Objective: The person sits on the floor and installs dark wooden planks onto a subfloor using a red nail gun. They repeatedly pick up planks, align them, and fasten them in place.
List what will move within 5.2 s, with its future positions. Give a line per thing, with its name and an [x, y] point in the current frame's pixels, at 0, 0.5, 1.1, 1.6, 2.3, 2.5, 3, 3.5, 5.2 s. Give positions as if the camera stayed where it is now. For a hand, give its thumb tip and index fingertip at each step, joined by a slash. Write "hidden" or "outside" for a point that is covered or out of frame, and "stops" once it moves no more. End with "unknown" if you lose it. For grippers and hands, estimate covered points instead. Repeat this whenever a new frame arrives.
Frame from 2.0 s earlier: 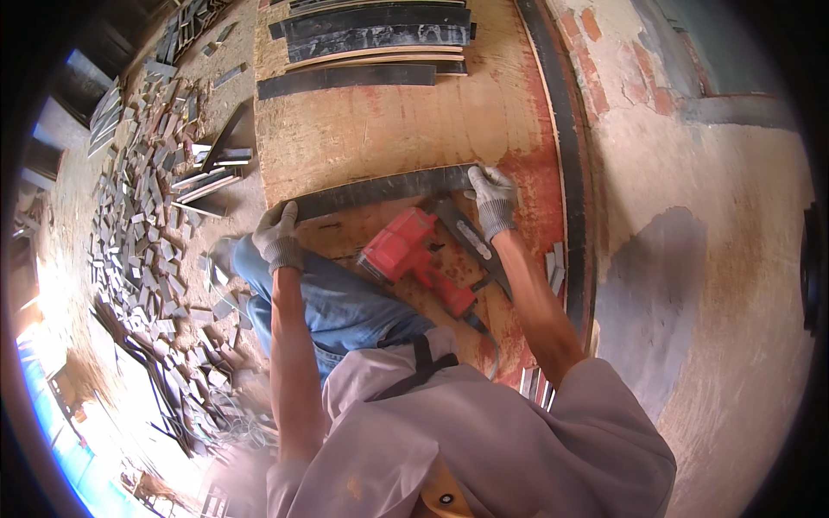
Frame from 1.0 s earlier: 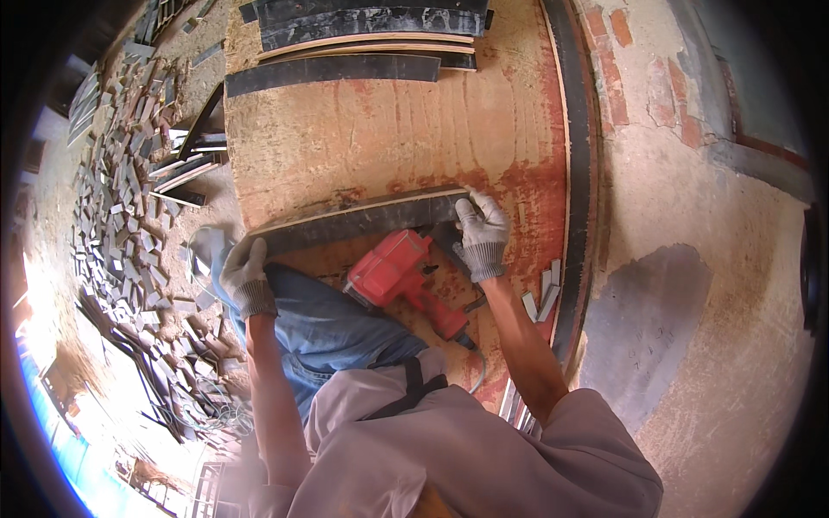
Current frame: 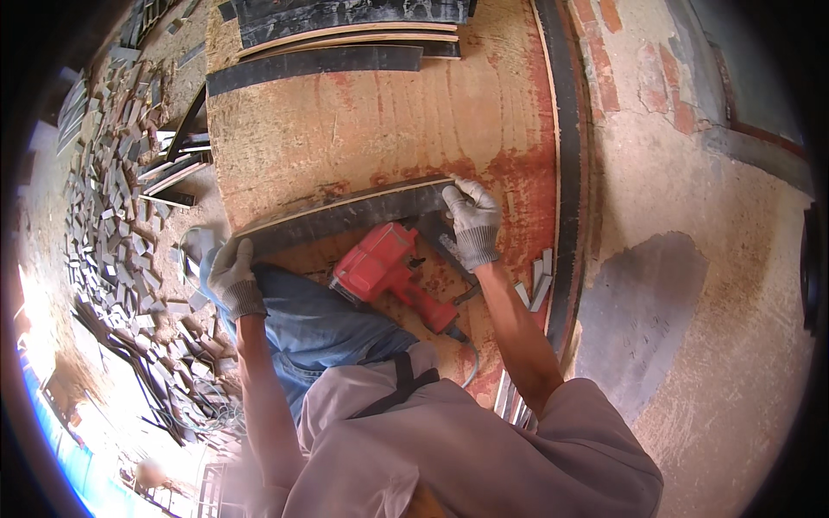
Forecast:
red nail gun: [389, 269] [389, 269] [389, 269] [389, 269] [411, 277] [491, 278] [516, 228] [515, 232] [480, 280]
pair of dark wooden planks: [345, 215] [343, 215] [342, 213] [358, 208] [354, 210] [354, 209] [353, 210] [353, 210] [405, 217]
left hand: [246, 242]/[238, 236] [247, 244]/[239, 238] [248, 240]/[237, 226] [349, 203]/[343, 197] [345, 203]/[342, 201] [346, 199]/[342, 200] [345, 199]/[342, 199] [346, 200]/[343, 200] [325, 233]/[328, 238]
right hand: [448, 188]/[450, 177] [447, 188]/[451, 176] [442, 187]/[447, 179] [442, 183]/[447, 177] [419, 308]/[451, 256] [475, 308]/[481, 297] [502, 262]/[504, 267] [498, 267]/[494, 259] [469, 306]/[473, 315]

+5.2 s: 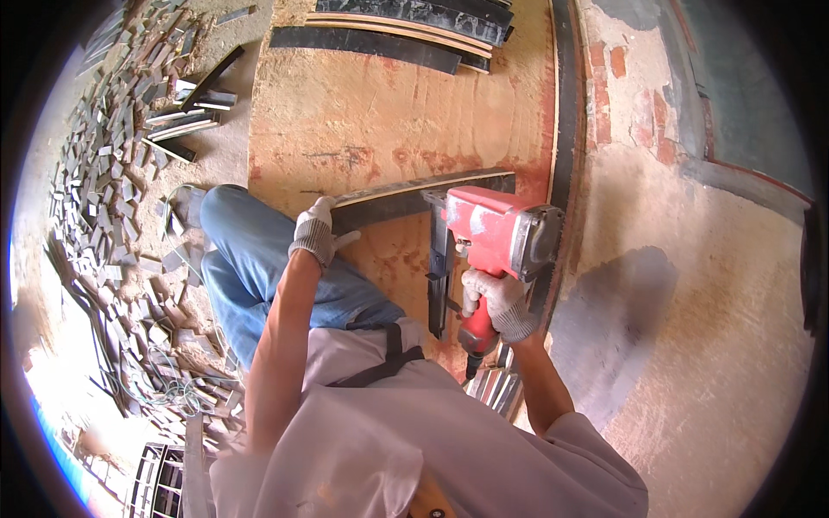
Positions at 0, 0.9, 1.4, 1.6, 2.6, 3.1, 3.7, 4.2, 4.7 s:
red nail gun: [490, 241] [461, 251] [437, 255] [427, 255] [388, 245] [396, 248] stops
pair of dark wooden planks: [414, 197] [425, 193] [425, 189] [428, 189] [159, 77] hidden hidden hidden hidden
pair of dark wooden planks: [367, 41] [367, 41] [367, 41] [367, 41] [367, 41] [367, 41] [367, 41] [328, 70] [372, 151]
left hand: [338, 194]/[336, 204] [363, 228]/[349, 207] [364, 220]/[352, 204] [352, 200]/[356, 200] [291, 187]/[274, 168] [326, 211]/[309, 179] [341, 210]/[321, 176] [324, 210]/[303, 180] [282, 161]/[251, 151]
right hand: [469, 274]/[471, 283] [448, 284]/[448, 297] [425, 289]/[423, 293] [420, 292]/[421, 300] [388, 277]/[412, 241] [440, 71]/[498, 65] [449, 84]/[492, 69] [384, 126]/[401, 91] [454, 174]/[457, 151]

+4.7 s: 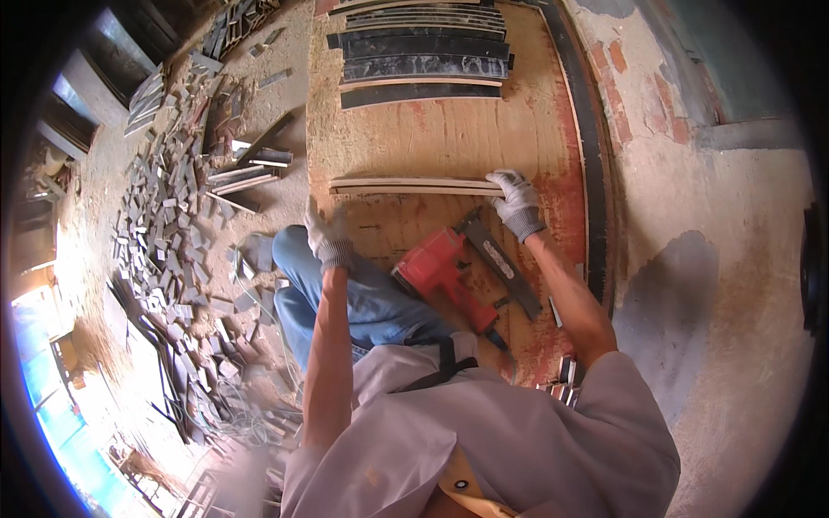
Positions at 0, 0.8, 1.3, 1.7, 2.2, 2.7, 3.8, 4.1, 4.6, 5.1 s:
pair of dark wooden planks: [414, 186] [424, 189] [428, 191] [422, 188] [416, 210] [423, 198] [426, 206] [426, 204] [420, 210] [421, 214]
left hand: [339, 204]/[311, 198] [341, 173]/[333, 173] [332, 174]/[330, 173] [329, 175]/[325, 173] [330, 216]/[321, 211] [329, 208]/[325, 206] [335, 200]/[330, 198] [341, 210]/[328, 204] [335, 217]/[323, 215] [335, 223]/[323, 216]
right hand: [492, 198]/[490, 176] [501, 192]/[502, 194] [513, 195]/[517, 186] [503, 190]/[510, 182] [497, 201]/[501, 193] [499, 212]/[505, 196] [506, 195]/[509, 189] [508, 193]/[508, 186] [501, 202]/[504, 194] [502, 204]/[503, 199]

